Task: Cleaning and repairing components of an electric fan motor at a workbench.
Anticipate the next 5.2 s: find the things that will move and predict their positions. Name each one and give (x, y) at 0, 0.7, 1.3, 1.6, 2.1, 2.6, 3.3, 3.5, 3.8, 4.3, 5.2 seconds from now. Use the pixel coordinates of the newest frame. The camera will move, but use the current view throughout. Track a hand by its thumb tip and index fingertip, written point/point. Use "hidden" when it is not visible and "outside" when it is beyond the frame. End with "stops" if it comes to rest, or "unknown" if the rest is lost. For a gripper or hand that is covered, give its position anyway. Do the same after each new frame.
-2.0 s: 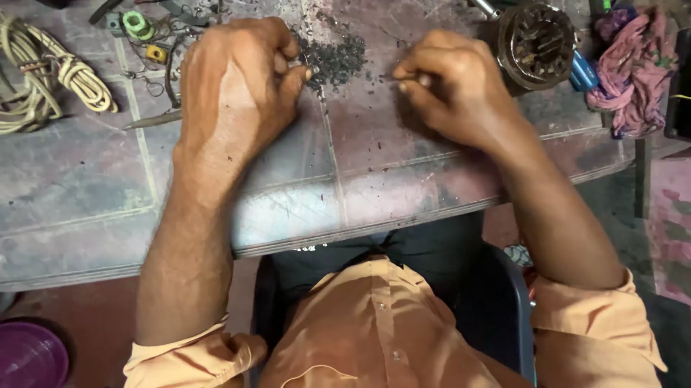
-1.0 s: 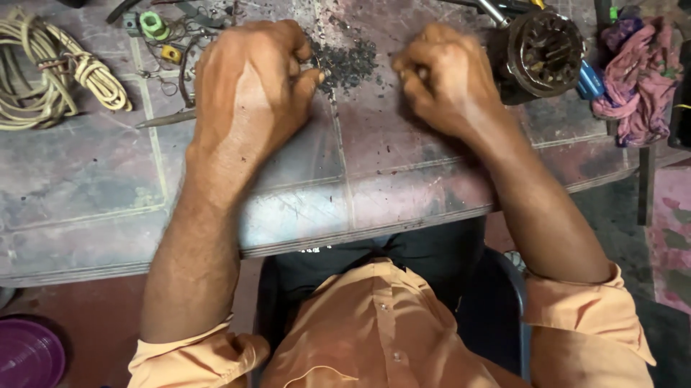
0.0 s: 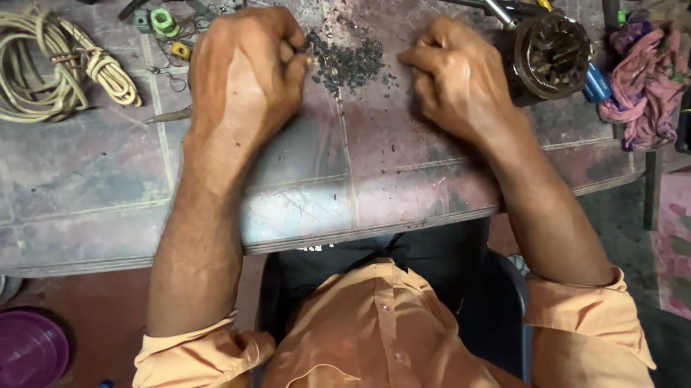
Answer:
left hand: (294, 58)/(293, 44) (289, 58)/(308, 33) (318, 51)/(311, 48) (304, 39)/(304, 30) (317, 47)/(320, 42) (320, 50)/(319, 43) (415, 119)/(426, 110) (426, 118)/(432, 115) (356, 31)/(365, 20) (353, 81)/(354, 52) (379, 76)/(366, 42)
right hand: (426, 63)/(410, 57) (395, 56)/(390, 44) (392, 14)/(390, 18) (390, 28)/(389, 14) (403, 51)/(395, 46) (392, 51)/(390, 46) (457, 116)/(453, 94) (455, 123)/(460, 108) (456, 94)/(451, 96) (380, 53)/(375, 46) (405, 60)/(394, 40)

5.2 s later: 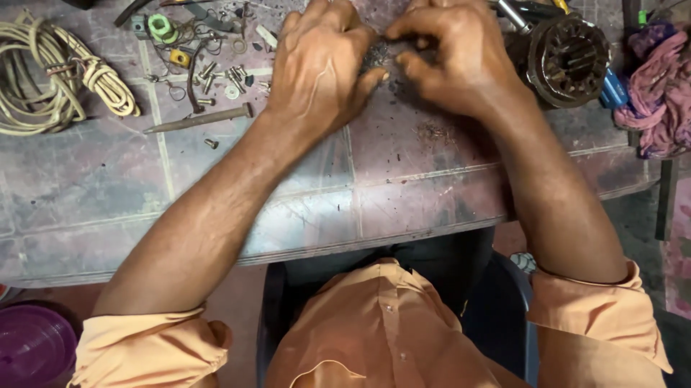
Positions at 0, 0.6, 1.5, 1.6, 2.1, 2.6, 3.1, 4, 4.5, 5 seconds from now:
left hand: (381, 74)/(367, 41) (354, 22)/(352, 14) unknown
right hand: (407, 58)/(396, 39) (407, 30)/(400, 26) (375, 56)/(367, 45) (373, 52)/(363, 43) (393, 39)/(386, 34) (426, 66)/(429, 62) (469, 129)/(464, 118) (503, 137)/(507, 140) (498, 137)/(502, 139) (496, 136)/(502, 140)

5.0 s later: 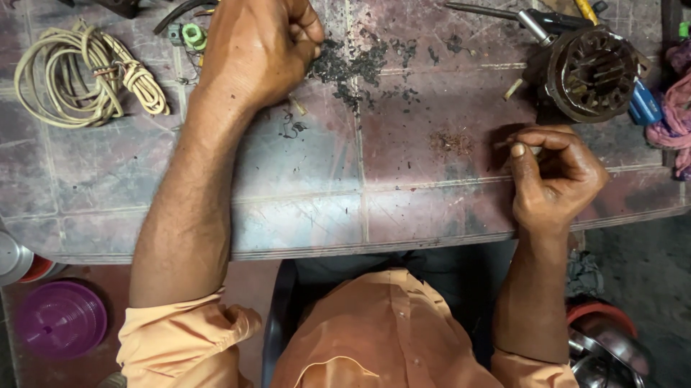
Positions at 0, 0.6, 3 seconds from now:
left hand: (309, 42)/(313, 37) (313, 41)/(330, 34) (366, 29)/(363, 20)
right hand: (519, 140)/(525, 144) (519, 142)/(525, 144) (424, 23)/(434, 18)

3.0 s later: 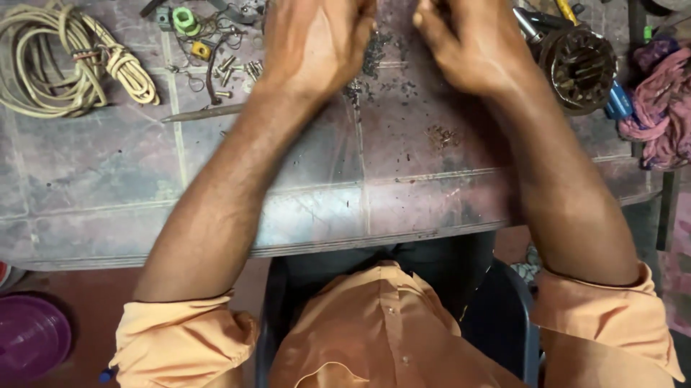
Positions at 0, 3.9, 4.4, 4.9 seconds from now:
right hand: (420, 18)/(430, 13) (322, 29)/(283, 17) (363, 27)/(330, 20) (473, 120)/(479, 111)

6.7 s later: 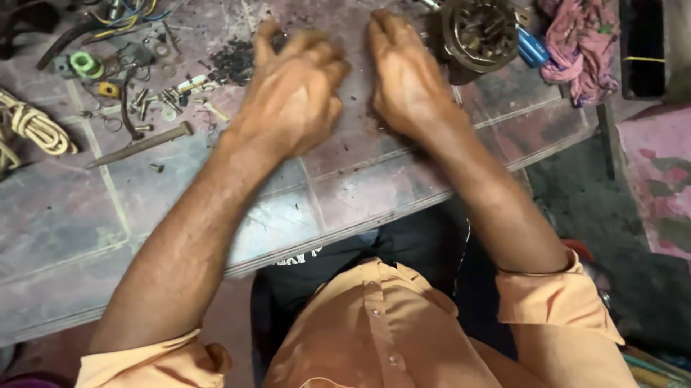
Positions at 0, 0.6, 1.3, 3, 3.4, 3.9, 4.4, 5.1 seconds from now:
round metal motor stator: (478, 34) (468, 31) (343, 20) (397, 5) stops
pink and purple rag: (581, 48) (581, 48) (581, 48) (581, 48) (581, 48) (581, 48) (569, 56) (579, 76)
left hand: (327, 95)/(342, 69) (310, 69)/(319, 39) (268, 30)/outside (281, 67)/(284, 19) (284, 64)/(288, 17) (293, 66)/(283, 22) (279, 68)/(283, 33) (351, 66)/(348, 40)
right hand: (396, 64)/(383, 20) (437, 78)/outside (326, 65)/outside (531, 14)/(538, 15) (522, 7)/outside (439, 121)/(432, 114) (562, 67)/(575, 41) (554, 90)/(578, 50)

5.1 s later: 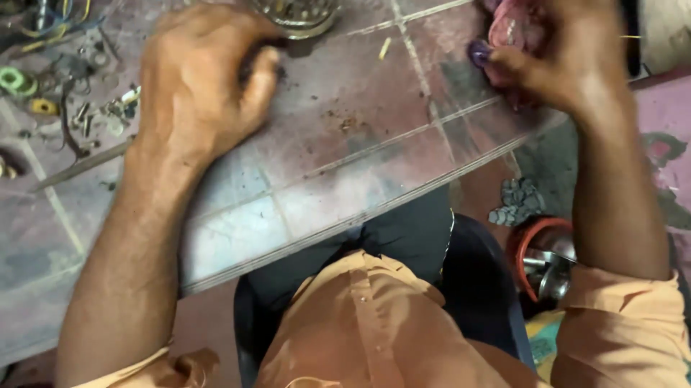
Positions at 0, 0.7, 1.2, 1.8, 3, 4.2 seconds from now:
pink and purple rag: (515, 43) (479, 47) stops
small copper wire scraps: (343, 122) (343, 122) (328, 125) hidden hidden (346, 113)
left hand: (270, 57)/(260, 27) (274, 114)/(272, 91) (322, 152)/(314, 98) (227, 61)/(213, 44) (231, 74)/(210, 48) (304, 93)/(302, 66)
right hand: (501, 59)/(520, 13) (433, 90)/(428, 87) (355, 138)/(338, 107) (310, 160)/(296, 105) (356, 152)/(335, 143) (351, 113)/(344, 112)

